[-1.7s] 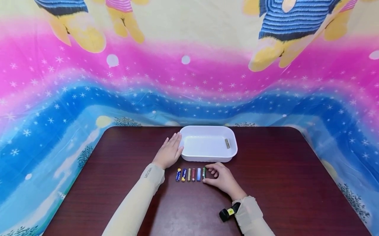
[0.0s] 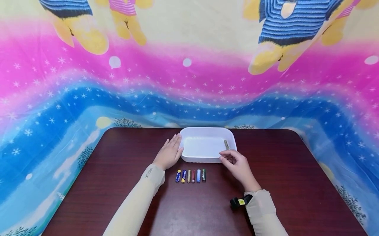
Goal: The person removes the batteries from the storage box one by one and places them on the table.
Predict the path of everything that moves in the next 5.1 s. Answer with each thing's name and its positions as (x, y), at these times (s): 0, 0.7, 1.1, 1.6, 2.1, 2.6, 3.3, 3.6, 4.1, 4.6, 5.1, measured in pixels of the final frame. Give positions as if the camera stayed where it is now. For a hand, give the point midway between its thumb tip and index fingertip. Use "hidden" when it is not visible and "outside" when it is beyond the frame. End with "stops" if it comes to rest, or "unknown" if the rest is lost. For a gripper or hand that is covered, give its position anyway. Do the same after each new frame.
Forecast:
gold battery: (226, 144) hidden hidden hidden hidden hidden hidden hidden hidden hidden (216, 144)
right hand: (223, 157) (226, 143) (227, 141) (227, 140) (223, 145) (222, 144) (225, 146) (225, 148) (224, 147) (222, 148) (216, 148)

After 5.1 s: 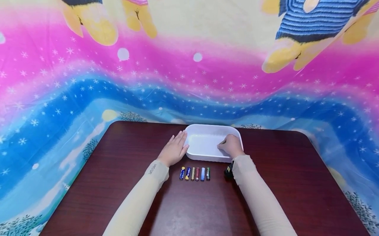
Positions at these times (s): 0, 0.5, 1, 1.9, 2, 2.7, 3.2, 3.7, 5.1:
gold battery: (222, 143) (221, 142) (220, 140) (217, 137) (217, 136) (217, 137) (217, 140) (217, 146) (215, 167)
right hand: (222, 148) (222, 148) (220, 144) (218, 138) (218, 137) (219, 138) (219, 142) (220, 147) (216, 168)

